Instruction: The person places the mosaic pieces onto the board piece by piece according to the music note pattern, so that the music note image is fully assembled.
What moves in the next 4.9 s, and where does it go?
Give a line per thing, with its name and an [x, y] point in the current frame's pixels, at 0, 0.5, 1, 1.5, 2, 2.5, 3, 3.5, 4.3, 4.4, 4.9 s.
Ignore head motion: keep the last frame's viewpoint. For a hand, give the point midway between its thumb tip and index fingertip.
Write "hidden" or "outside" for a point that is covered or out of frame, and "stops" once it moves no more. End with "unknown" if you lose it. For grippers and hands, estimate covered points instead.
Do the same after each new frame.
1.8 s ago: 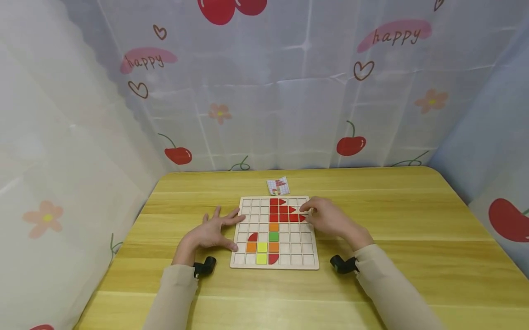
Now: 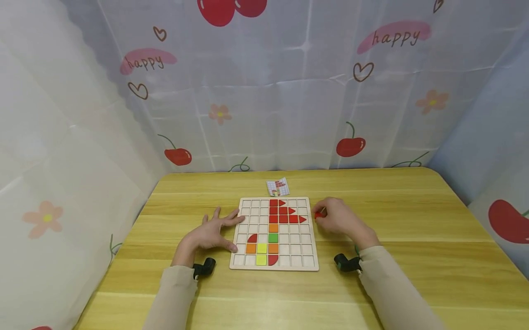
red quarter-circle mosaic piece: [320, 214] [293, 217] [266, 231] [263, 236] stops
right hand: [318, 216] [292, 220] [263, 233] [262, 237] [260, 237] [261, 236] [277, 236] [296, 237] [335, 244] [338, 244] [359, 244]

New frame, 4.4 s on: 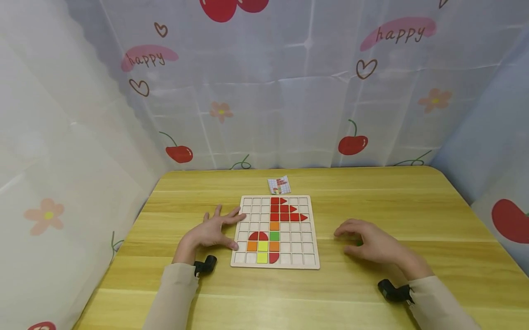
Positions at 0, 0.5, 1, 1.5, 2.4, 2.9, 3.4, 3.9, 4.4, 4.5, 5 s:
green pointed mosaic piece: [360, 244] [360, 244] [362, 248] [361, 249] [361, 249] [347, 245] [323, 243] [302, 243] [281, 248] [275, 249] [261, 254]
right hand: [340, 243] [361, 243] [362, 246] [359, 249] [359, 252] [347, 246] [325, 246] [303, 246] [281, 251] [276, 252] [263, 256]

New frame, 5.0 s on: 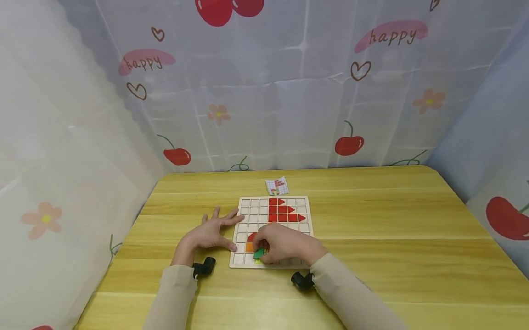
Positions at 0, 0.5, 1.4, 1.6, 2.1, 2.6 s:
green pointed mosaic piece: [260, 254] [251, 255] [251, 260] stops
right hand: [261, 257] [253, 257] stops

